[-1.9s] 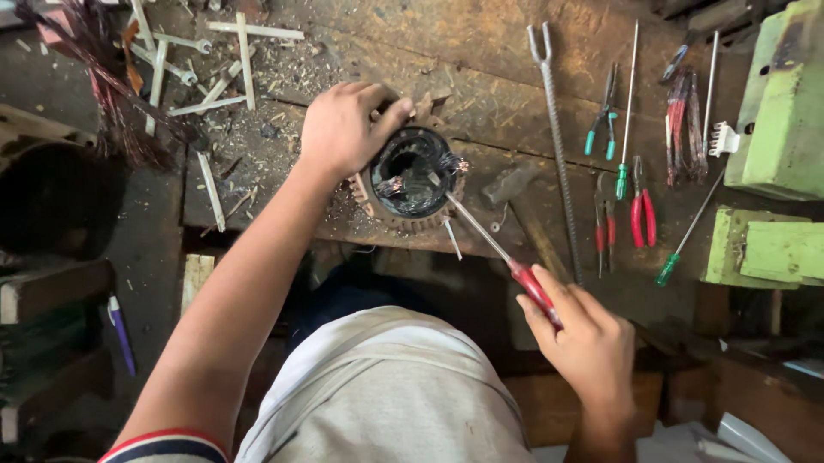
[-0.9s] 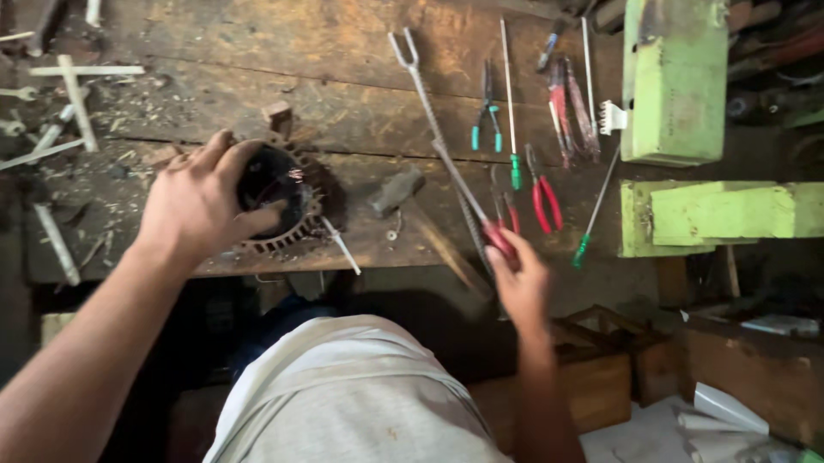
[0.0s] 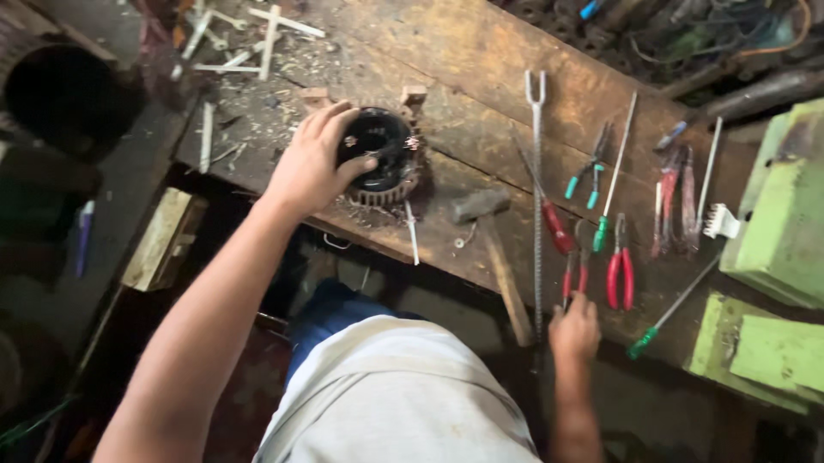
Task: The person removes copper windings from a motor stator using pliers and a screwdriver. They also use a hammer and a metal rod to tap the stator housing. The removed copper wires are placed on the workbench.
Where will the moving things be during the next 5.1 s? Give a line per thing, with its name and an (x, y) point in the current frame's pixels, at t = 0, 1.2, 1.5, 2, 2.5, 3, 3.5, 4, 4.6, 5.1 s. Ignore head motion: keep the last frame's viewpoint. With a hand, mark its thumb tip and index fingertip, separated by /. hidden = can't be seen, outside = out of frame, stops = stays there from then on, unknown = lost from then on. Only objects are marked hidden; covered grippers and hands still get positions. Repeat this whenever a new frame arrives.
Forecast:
large cable cutters with red grips: (577, 264) (399, 195) (397, 204) (400, 212) (397, 214) (400, 212) (398, 214) stops
left hand: (369, 164)/(351, 109) (397, 218)/(416, 233) (415, 226)/(416, 228) (418, 242)/(398, 235) (411, 242)/(398, 230) (412, 237)/(422, 247) (407, 231)/(406, 252) (404, 233)/(397, 253) (408, 234)/(396, 236) (392, 214)/(392, 233)
right hand: (554, 300)/(572, 287) (403, 213)/(409, 193) (396, 254)/(410, 227) (397, 274)/(391, 266) (390, 253)/(398, 250) (396, 258)/(416, 244) (408, 249)/(421, 268) (406, 248)/(399, 261) (399, 254)/(382, 253) (377, 231)/(361, 255)

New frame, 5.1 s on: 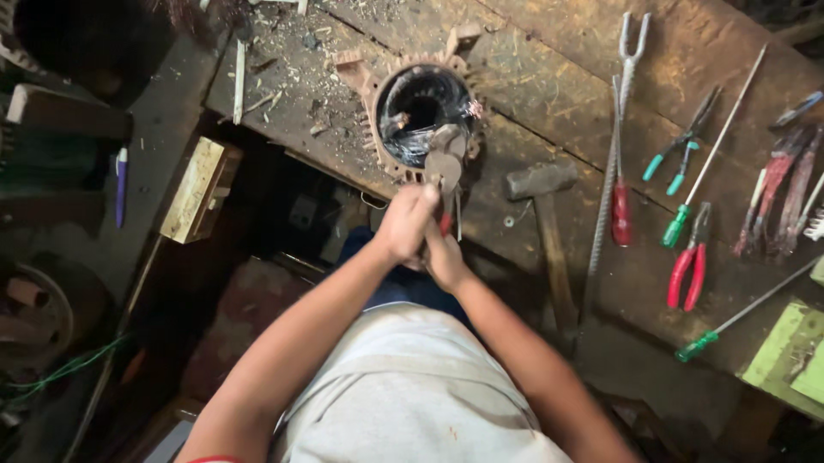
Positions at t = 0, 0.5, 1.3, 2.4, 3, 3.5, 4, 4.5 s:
red-handled flat screwdriver: (619, 165) (619, 165) (619, 165) (619, 165) (623, 186) (621, 292) (470, 202) (458, 175)
large cable cutters with red grips: (442, 190) (443, 184) (448, 211) (643, 185) stops
left hand: (441, 192)/(437, 208) (417, 179)/(390, 122) (402, 126)/(392, 68) (398, 106)/(388, 55) (369, 110)/(350, 63) (369, 49)/(362, 26) (435, 44)/(421, 51) (433, 41)/(419, 49)
right hand: (421, 206)/(401, 229) (426, 238)/(436, 232) (443, 292)/(437, 265) (445, 96)/(479, 55) (634, 189)/(654, 183) (627, 309)/(645, 302) (478, 262)/(492, 225) (472, 225)/(482, 182)

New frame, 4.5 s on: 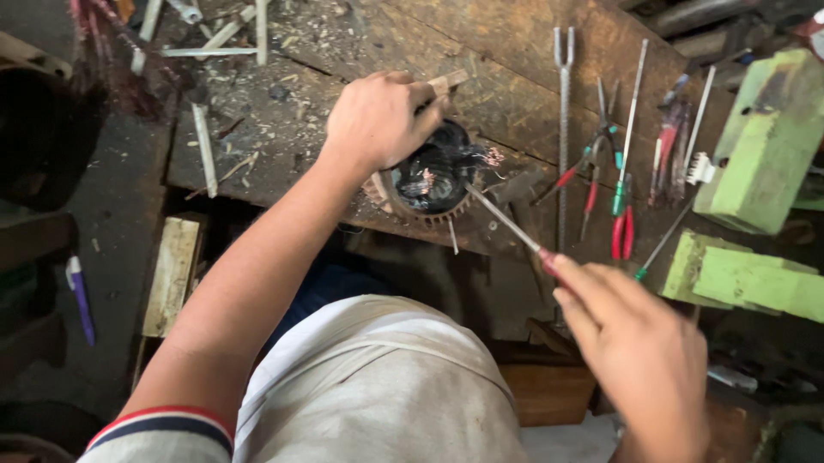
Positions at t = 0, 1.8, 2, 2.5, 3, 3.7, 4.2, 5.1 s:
round finned motor stator: (427, 167) (450, 174) (454, 173) (453, 173) (453, 182) (449, 184) (435, 167) (430, 168)
red-handled flat screwdriver: (529, 242) hidden (659, 213) (660, 217) (636, 196) (628, 194) stops
large cable cutters with red grips: (585, 177) (585, 177) (585, 177) (585, 177) (585, 177) (503, 276) (490, 239) (494, 223)
left hand: (447, 103)/(422, 104) (423, 139)/(421, 116) (410, 214)/(408, 190) (471, 217)/(448, 194) (442, 239)/(448, 225) (500, 161)/(498, 153) (431, 192)/(424, 155) (436, 191)/(445, 177)

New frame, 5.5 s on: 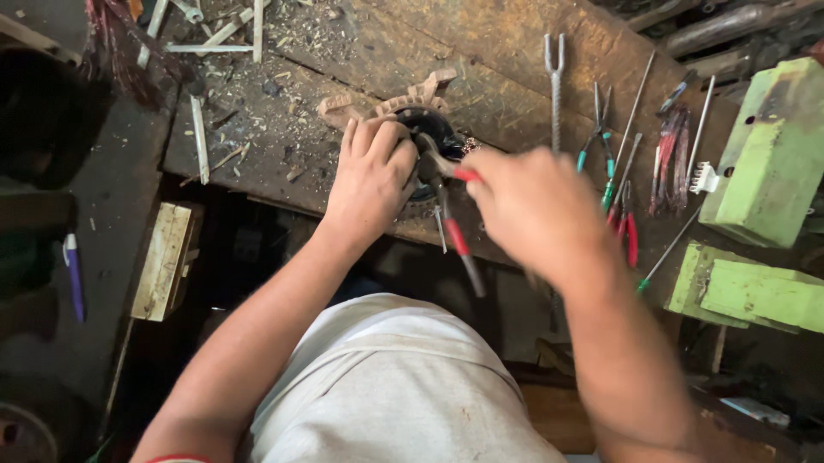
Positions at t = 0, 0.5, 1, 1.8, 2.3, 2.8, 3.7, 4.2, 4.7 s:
large cable cutters with red grips: (453, 193) (450, 205) (445, 205) (434, 207) (451, 203) (447, 202) (449, 210) (450, 212) (434, 211)
left hand: (414, 174)/(410, 151) (440, 235)/(420, 218) (482, 231)/(469, 234) (476, 244)/(449, 240) (416, 207)/(395, 159) (412, 218)/(398, 162) (398, 224)/(398, 163) (401, 230)/(397, 162) (399, 225)/(394, 153)
right hand: (470, 183)/(466, 169) (468, 242)/(477, 221) (455, 277)/(452, 266) (441, 269)/(448, 248) (471, 244)/(487, 224) (450, 253)/(463, 254) (477, 240)/(443, 246) (474, 260)/(430, 245) (425, 258)/(424, 251)

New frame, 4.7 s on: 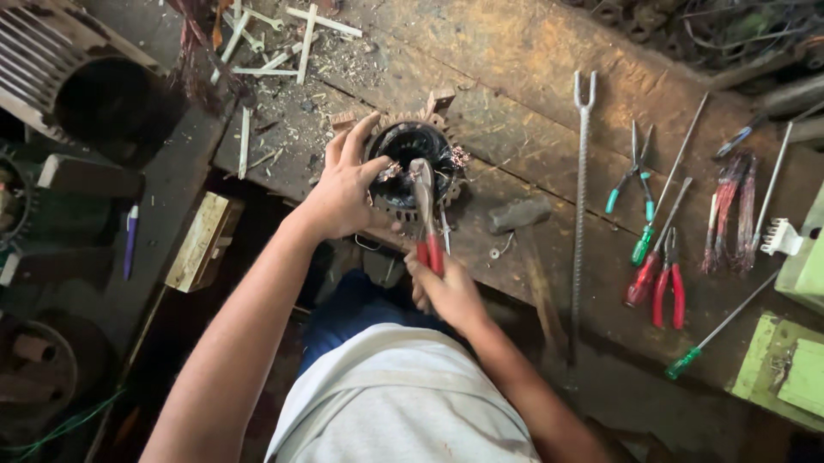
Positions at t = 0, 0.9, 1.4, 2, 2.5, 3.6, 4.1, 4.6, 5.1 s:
large cable cutters with red grips: (426, 221) (430, 238) (429, 244) (439, 241) (426, 237) (428, 232) (425, 211) (433, 240) (574, 223)
left hand: (391, 230)/(393, 162) (389, 231)/(394, 164) (388, 229)/(393, 164) (399, 222)/(401, 169) (402, 223)/(400, 173) (402, 222)/(400, 169) (400, 220)/(399, 169) (415, 206)/(396, 170) (399, 168)/(389, 127)
right hand: (412, 266)/(415, 260) (455, 262)/(424, 260) (422, 262)/(400, 277) (440, 277)/(430, 257) (454, 270)/(420, 259) (425, 272)/(423, 254) (453, 254)/(434, 252) (435, 288)/(417, 274) (551, 249)/(604, 233)

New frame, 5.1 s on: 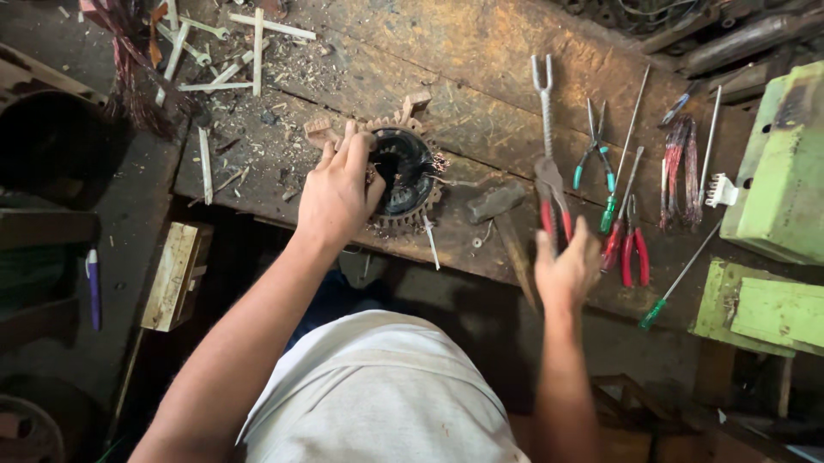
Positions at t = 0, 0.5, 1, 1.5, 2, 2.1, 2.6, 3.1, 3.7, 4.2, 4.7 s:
round finned motor stator: (390, 174) (390, 168) (396, 169) (394, 169) (391, 171) (391, 169) (386, 168) (387, 166) (374, 182) (400, 171) (409, 183)
red-handled flat screwdriver: (621, 212) (621, 212) (621, 212) (625, 209) (597, 273) (518, 286) (457, 237) (462, 266) (545, 267) (610, 267) (608, 233)
large cable cutters with red grips: (554, 208) (531, 192) stops
left hand: (382, 176)/(367, 137) (381, 178)/(352, 126) (393, 194)/(361, 146) (395, 217)/(392, 196) (386, 219)/(391, 199) (389, 221)/(393, 197) (393, 221)/(392, 195) (385, 224)/(389, 192) (391, 218)/(393, 176) (396, 202)/(399, 187) (404, 208)/(403, 191)
right hand: (532, 233)/(579, 212) (392, 172)/(464, 116) (496, 187)/(521, 149) (592, 214)/(624, 200) (598, 314)/(608, 283) (555, 335)/(563, 301) (466, 259)/(464, 238) (464, 297)/(470, 270) (377, 132)/(381, 105) (638, 296)/(650, 283) (528, 223)/(539, 211)

